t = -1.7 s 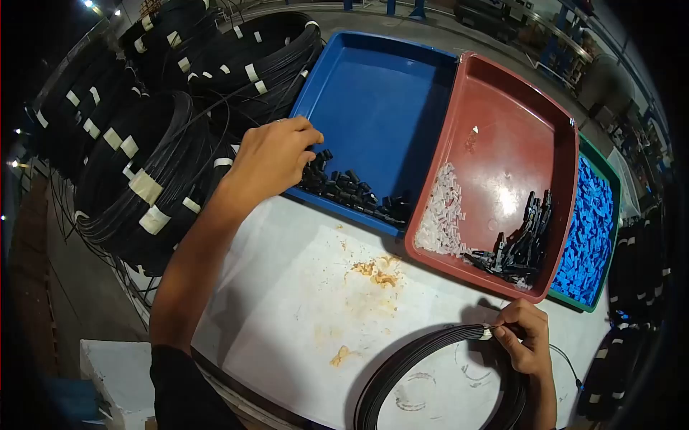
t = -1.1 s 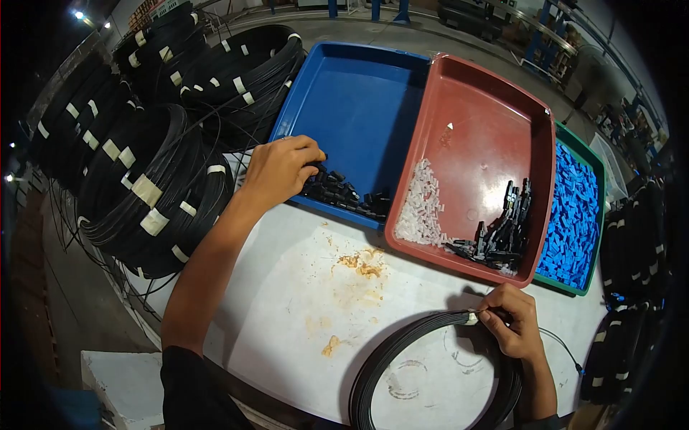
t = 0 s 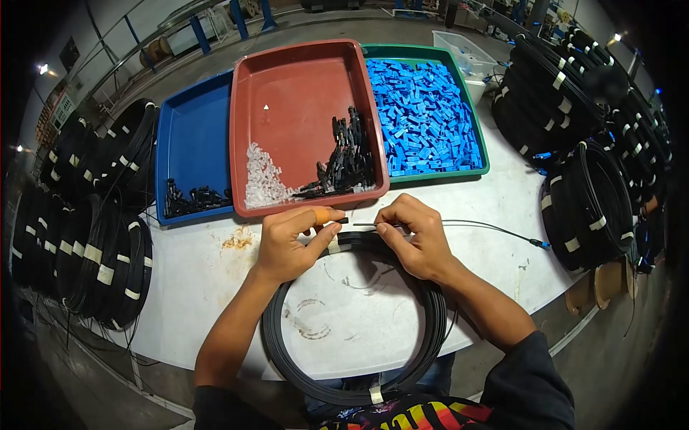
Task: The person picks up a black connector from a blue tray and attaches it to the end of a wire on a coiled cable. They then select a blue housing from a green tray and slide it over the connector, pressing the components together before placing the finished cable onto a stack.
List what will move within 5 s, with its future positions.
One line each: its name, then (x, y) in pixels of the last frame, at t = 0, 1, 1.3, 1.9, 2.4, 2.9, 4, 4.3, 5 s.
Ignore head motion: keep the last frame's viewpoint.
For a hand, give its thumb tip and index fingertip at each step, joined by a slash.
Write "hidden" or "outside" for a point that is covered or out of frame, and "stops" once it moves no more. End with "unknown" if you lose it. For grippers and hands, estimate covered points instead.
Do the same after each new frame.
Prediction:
coiled black cable: (354, 318) (337, 314) (343, 315) (347, 316) (343, 314) (352, 320) (348, 313) stops
small black connector boot: hidden hidden hidden hidden (181, 190) (228, 190) (331, 225) (335, 230) (336, 237)
left hand: (337, 226)/(339, 214) (170, 201)/(171, 193) (166, 196)/(171, 186) (183, 196)/(190, 187) (182, 195)/(181, 189) (234, 201)/(218, 195) (331, 232)/(326, 222) (332, 236)/(329, 224) (335, 243)/(331, 236)
right hand: (381, 226)/(382, 224) (374, 229)/(372, 228) (389, 228)/(383, 225) (389, 230)/(385, 225) (384, 228)/(383, 225) (380, 223)/(382, 222) (369, 223)/(373, 221) (368, 228)/(369, 225) (363, 235)/(366, 230)

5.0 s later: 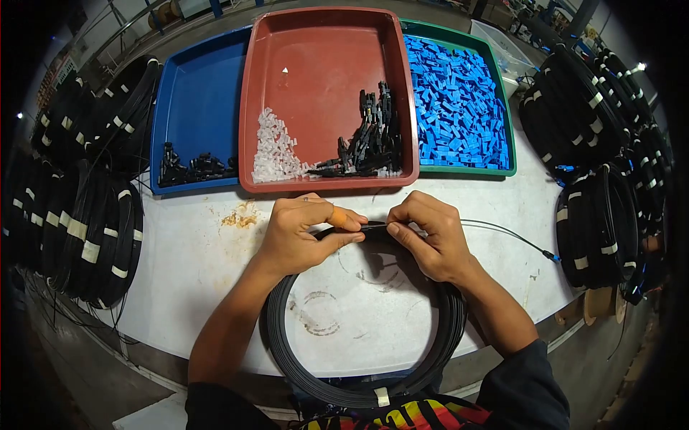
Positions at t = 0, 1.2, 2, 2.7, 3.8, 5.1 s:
coiled black cable: (365, 316) (366, 316) (366, 315) (368, 302) (368, 287) (366, 323)
long black connector body: hidden hidden hidden hidden (364, 108) (347, 187)
left hand: (359, 235)/(356, 227) (357, 240)/(353, 237) (360, 242)/(355, 240) (343, 117)/(344, 101) (362, 117)/(361, 96) (350, 201)/(349, 177)
right hand: (391, 228)/(394, 223) (380, 246)/(375, 228) (379, 244)/(375, 231) (381, 248)/(372, 230) (378, 244)/(377, 230) (390, 228)/(382, 217)

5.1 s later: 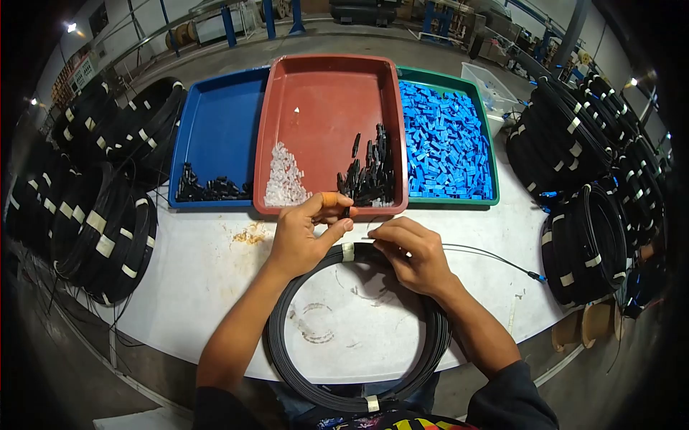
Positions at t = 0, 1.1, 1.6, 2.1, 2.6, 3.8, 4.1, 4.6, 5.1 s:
long black connector body: (346, 211) (353, 243) (358, 246) (362, 247) (364, 247) stops
left hand: (347, 223)/(347, 203) (358, 252)/(354, 227) (365, 256)/(360, 231) (362, 256)/(364, 241) (360, 256)/(361, 245) (357, 256)/(357, 243) (356, 250)/(358, 243) (358, 255)/(355, 254) (358, 254)/(357, 252)

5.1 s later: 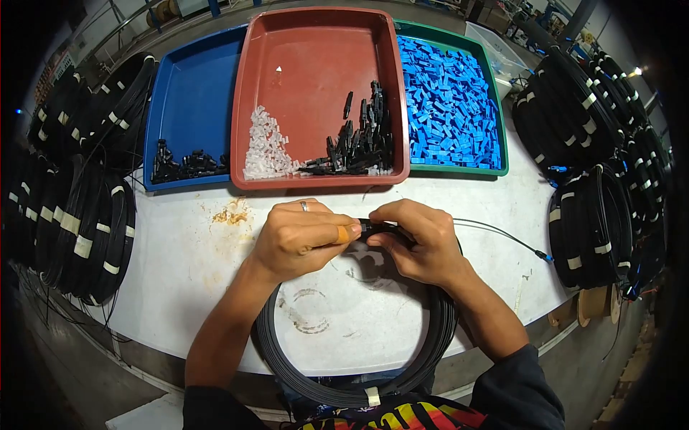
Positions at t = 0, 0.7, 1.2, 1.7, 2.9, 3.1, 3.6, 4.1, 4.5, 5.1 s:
coiled black cable: (356, 313) (356, 314) (356, 314) (356, 313) (357, 315) (355, 314) (348, 305) (341, 297) (341, 297) (344, 304)
left hand: (353, 235)/(353, 232) (355, 237)/(356, 237) (355, 235)/(356, 237) (356, 236)/(356, 231) (349, 232)/(347, 203) (346, 237)/(343, 201) (259, 159)/(263, 152) (270, 147)/(272, 148) (283, 163)/(285, 159) (283, 144)/(282, 136)
right hand: (377, 233)/(374, 222) (378, 236)/(374, 225) (377, 234)/(376, 224) (380, 233)/(375, 220) (391, 242)/(360, 220) (388, 242)/(359, 220) (383, 236)/(369, 219) stops

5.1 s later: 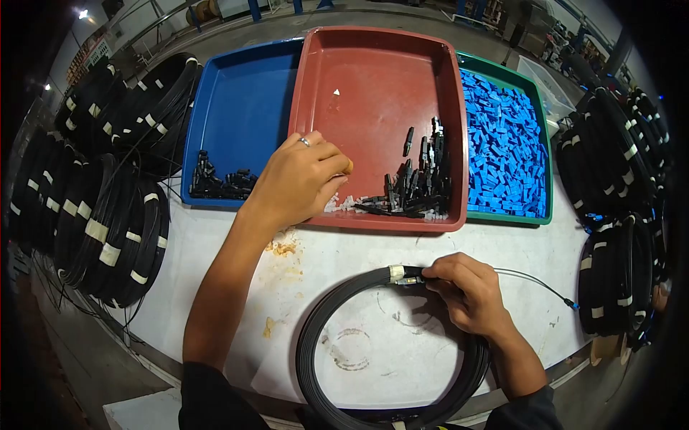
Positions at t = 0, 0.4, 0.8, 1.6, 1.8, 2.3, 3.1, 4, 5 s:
coiled black cable: (392, 350) (403, 363) (406, 364) (403, 362) (403, 361) (404, 362) (403, 360) (401, 360) (425, 359)
long black connector body: (411, 281) (429, 262) (438, 257) (427, 264) (427, 268) (422, 286) (421, 286) (420, 284) (413, 297)
small clear plastic cap: hidden (414, 226) (410, 250) (407, 261) (410, 266) hidden hidden hidden hidden
left hand: (343, 180)/(343, 171) (404, 229)/(409, 221) (405, 254)/(406, 241) (398, 267)/(401, 253) (404, 269)/(409, 252) (410, 311)/(422, 274) (396, 294)/(428, 272) (398, 297)/(426, 271) (455, 255)/(435, 211)
right hand: (433, 286)/(430, 273) (443, 271)/(445, 258) (450, 268)/(452, 254) (447, 273)/(448, 264) (448, 272)/(446, 264) (443, 279)/(442, 275) (441, 290)/(445, 289) (440, 287)/(444, 285) (430, 306)/(429, 292)

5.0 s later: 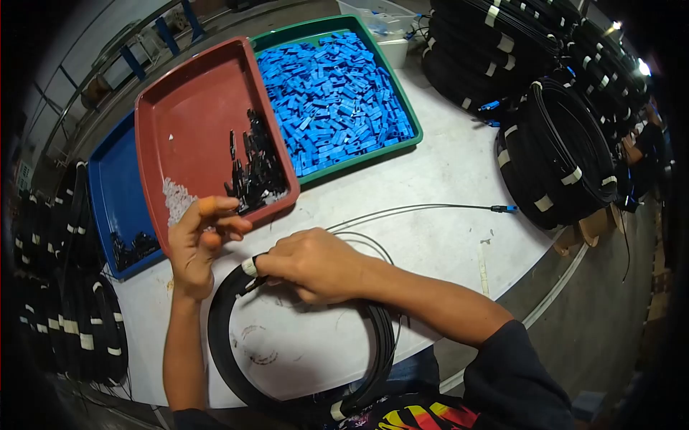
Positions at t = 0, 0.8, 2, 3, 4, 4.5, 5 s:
coiled black cable: (301, 336) (302, 313) (282, 346) stops
long black connector body: (256, 283) (248, 283) (262, 259) (253, 261) (252, 263) (265, 243) (257, 258)
blue connector housing: hidden hidden (216, 260) (226, 272) (227, 276) (224, 270) (229, 274)
left hand: (208, 240)/(233, 202) (336, 112)/(352, 108) (230, 265)/(210, 259) (240, 269)/(239, 255) (241, 270)/(240, 254) (241, 272)/(223, 254) (246, 273)/(209, 241)
right hand: (284, 284)/(269, 272) (291, 286)/(263, 271) (279, 266)/(259, 257) (281, 267)/(257, 261) (287, 275)/(249, 263) (281, 250)/(264, 237) (279, 254)/(267, 244)

